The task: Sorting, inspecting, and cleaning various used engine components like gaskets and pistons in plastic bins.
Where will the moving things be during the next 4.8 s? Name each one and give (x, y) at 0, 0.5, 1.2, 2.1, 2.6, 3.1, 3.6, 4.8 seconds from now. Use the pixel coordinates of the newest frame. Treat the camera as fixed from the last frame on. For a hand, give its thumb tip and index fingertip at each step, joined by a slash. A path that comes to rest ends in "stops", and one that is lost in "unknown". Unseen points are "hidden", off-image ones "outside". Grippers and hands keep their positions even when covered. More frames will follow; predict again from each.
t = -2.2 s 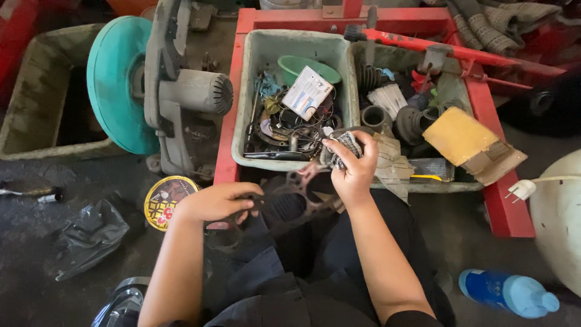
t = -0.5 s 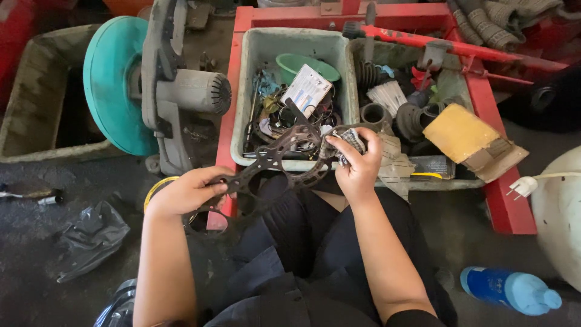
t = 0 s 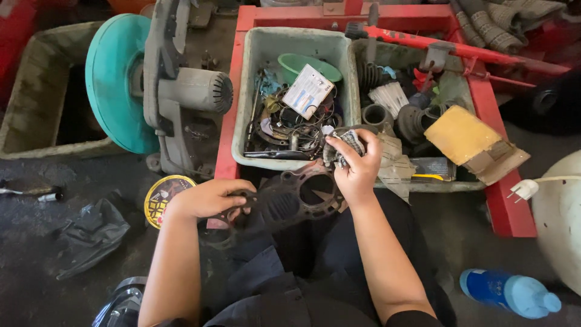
metal head gasket: (272, 202) (258, 172) (271, 194) (282, 113) (297, 98) (295, 106) (294, 112) (290, 109)
dirty checkered rag: (342, 149) (350, 143) (345, 145) (360, 140) (359, 141) (349, 139) (349, 142) (370, 138)
left hand: (244, 202)/(255, 197) (223, 186)/(234, 183) (243, 196)/(253, 193) (253, 133)/(258, 122) (285, 98)/(283, 93) (286, 103)/(283, 96) (305, 116)/(303, 102) (332, 139)/(331, 138)
right hand: (340, 154)/(330, 139) (348, 153)/(334, 135) (340, 150)/(332, 136) (358, 149)/(353, 130) (357, 149)/(352, 129) (348, 144)/(347, 126) (349, 143)/(363, 128) (374, 140)/(385, 133)

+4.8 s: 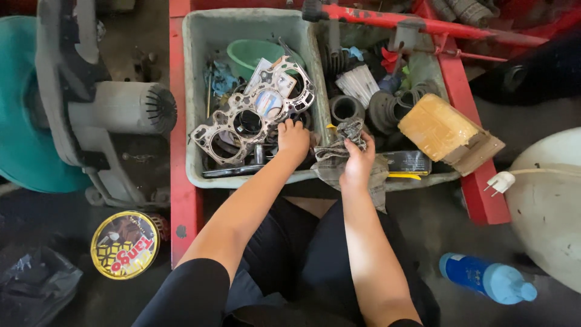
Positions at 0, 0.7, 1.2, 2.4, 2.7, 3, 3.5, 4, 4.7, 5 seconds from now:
dirty checkered rag: (343, 138) (344, 133) (341, 134) (317, 150) (305, 160) (272, 175) (275, 170) (280, 168) (287, 168) (282, 164)
black cylindrical valve with brass tip: hidden hidden hidden (261, 148) (252, 161) (258, 167) (253, 161) (256, 155) (262, 156) (256, 152)
left hand: (303, 138)/(302, 136) (299, 138)/(300, 133) (294, 144)/(298, 141) (243, 143)/(243, 134) (235, 153)/(233, 141) (241, 157)/(238, 146) (233, 153)/(229, 141) (240, 154)/(231, 141) (244, 157)/(237, 143) (240, 155)/(231, 144)
right hand: (347, 141)/(359, 131) (346, 138)/(357, 127) (343, 139)/(354, 128) (327, 146)/(327, 130) (331, 147)/(310, 136) (275, 173)/(263, 166) (289, 164)/(269, 170) (274, 178)/(275, 157) (283, 167)/(281, 165) (275, 169)/(286, 149)

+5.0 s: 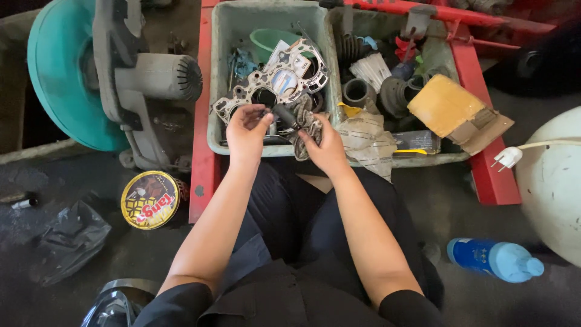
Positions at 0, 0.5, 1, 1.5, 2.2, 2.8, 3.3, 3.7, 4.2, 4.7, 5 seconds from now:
dirty checkered rag: (307, 129) (322, 116) (323, 121) (309, 124) (301, 146) (308, 147) (312, 142) (314, 138) (317, 130) (307, 131) (323, 128)
black cylindrical valve with brass tip: (285, 116) (274, 103) (272, 103) (279, 113) (279, 112) (291, 116) (293, 115) (287, 113) (291, 133) (283, 127) (318, 126)
left hand: (271, 116)/(263, 107) (253, 105)/(248, 99) (252, 108)/(244, 98) (265, 115)/(256, 103) (263, 115)/(254, 103) (276, 118)/(269, 106) (277, 118)/(270, 106) (269, 116)/(260, 99) (278, 128)/(278, 99) (281, 127)/(276, 108) (293, 148)/(292, 140)
right hand: (300, 133)/(311, 116) (324, 123)/(328, 117) (348, 113)/(314, 115) (319, 126)/(318, 120) (308, 138)/(312, 126) (316, 125)/(304, 122) (311, 137)/(309, 122) (330, 121)/(320, 116) (312, 131)/(310, 122) (321, 132)/(319, 120) (341, 124)/(323, 121)

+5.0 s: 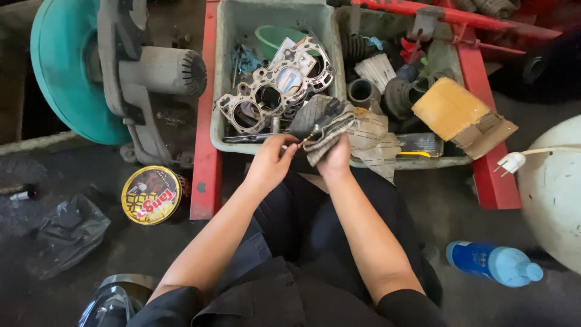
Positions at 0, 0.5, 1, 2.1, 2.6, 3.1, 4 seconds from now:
dirty checkered rag: (324, 127) (310, 132) (298, 130) (320, 131) (318, 129) (350, 120) (344, 122)
black cylindrical valve with brass tip: (320, 125) (303, 133) hidden (300, 151) (295, 149) (249, 118) hidden
left hand: (295, 147)/(293, 139) (286, 147)/(288, 149) (285, 150)/(287, 155) (291, 157)/(291, 161) (282, 153)/(282, 159) (235, 123)/(235, 122) (237, 130)/(239, 130)
right hand: (342, 124)/(324, 120) (326, 129)/(325, 120) (310, 133)/(321, 115) (334, 119)/(332, 114) (328, 119)/(325, 114) (367, 114)/(358, 107) (360, 113)/(352, 109)

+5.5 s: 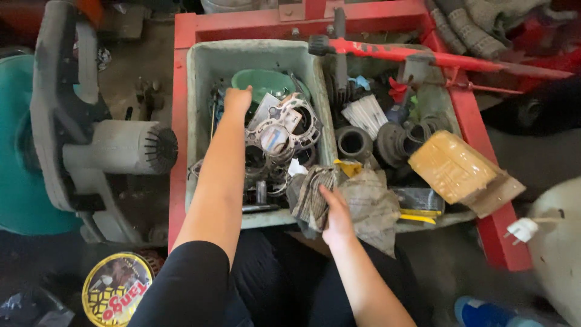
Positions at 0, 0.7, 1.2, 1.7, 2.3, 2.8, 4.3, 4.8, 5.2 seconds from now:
dirty checkered rag: (312, 196) (304, 203) (298, 220) (262, 278) (249, 268) (250, 287) outside outside (255, 251)
green plastic basin: (267, 88) (250, 52) (240, 88) (189, 170) (200, 180) (192, 178) (230, 195) (204, 192) (153, 187)
metal filter plate with pipe: (260, 205) (260, 205) (260, 205) (260, 205) (260, 205) (258, 209) (231, 211) (226, 187) (187, 177)
left hand: (250, 86)/(240, 93) (225, 78)/(219, 68) (215, 122)/(206, 102) (176, 200)/(165, 180) (185, 208)/(172, 186) (177, 209)/(169, 188) (206, 217)/(200, 195) (186, 217)/(176, 192) (142, 220)/(134, 199)
right hand: (322, 188)/(317, 181) (316, 187)/(311, 184) (326, 181)/(308, 177) (277, 207)/(277, 196) (259, 210)/(264, 200) (273, 210)/(274, 202) (258, 246)/(252, 220) (341, 199)/(346, 186) (281, 185)/(287, 174)

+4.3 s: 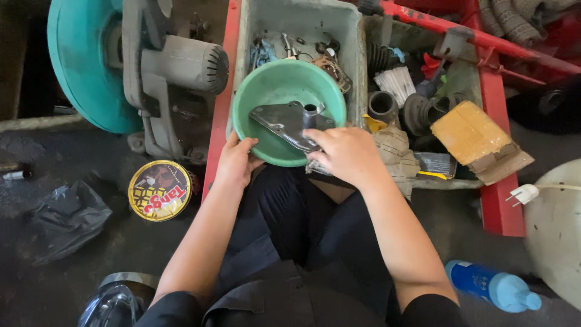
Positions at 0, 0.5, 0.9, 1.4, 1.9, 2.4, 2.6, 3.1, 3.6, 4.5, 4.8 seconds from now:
dirty checkered rag: (318, 166) (369, 150) (318, 147) (315, 146) (315, 146) (315, 146) (315, 146) (315, 146) (315, 146) (315, 146) hidden
black cylindrical valve with brass tip: hidden hidden hidden hidden hidden hidden hidden hidden hidden (331, 83) (305, 89)
green plastic basin: (289, 113) (271, 102) (238, 79) (241, 82) (237, 75) (235, 77) (237, 80) (233, 77) (254, 87) (283, 119) (295, 129)
metal filter plate with pipe: (290, 124) (277, 116) (250, 95) (252, 97) (247, 92) (246, 94) (247, 98) (244, 93) (264, 104) (290, 135) (299, 144)
left hand: (255, 141)/(250, 122) (240, 135)/(233, 113) (208, 123)/(203, 105) (209, 124)/(203, 104) (204, 120)/(196, 99) (203, 120)/(199, 101) (203, 122)/(198, 103) (201, 120)/(194, 99) (218, 126)/(213, 106) (246, 143)/(244, 125) (254, 150)/(255, 132)
right hand: (309, 159)/(307, 135) (393, 122)/(399, 111) (322, 128)/(328, 120) (291, 138)/(289, 133) (278, 106)/(286, 91) (295, 99)/(295, 88) (294, 119)/(295, 113) (270, 140)/(265, 129) (260, 133)/(259, 121) (332, 83)/(337, 64) (308, 107)/(306, 89)

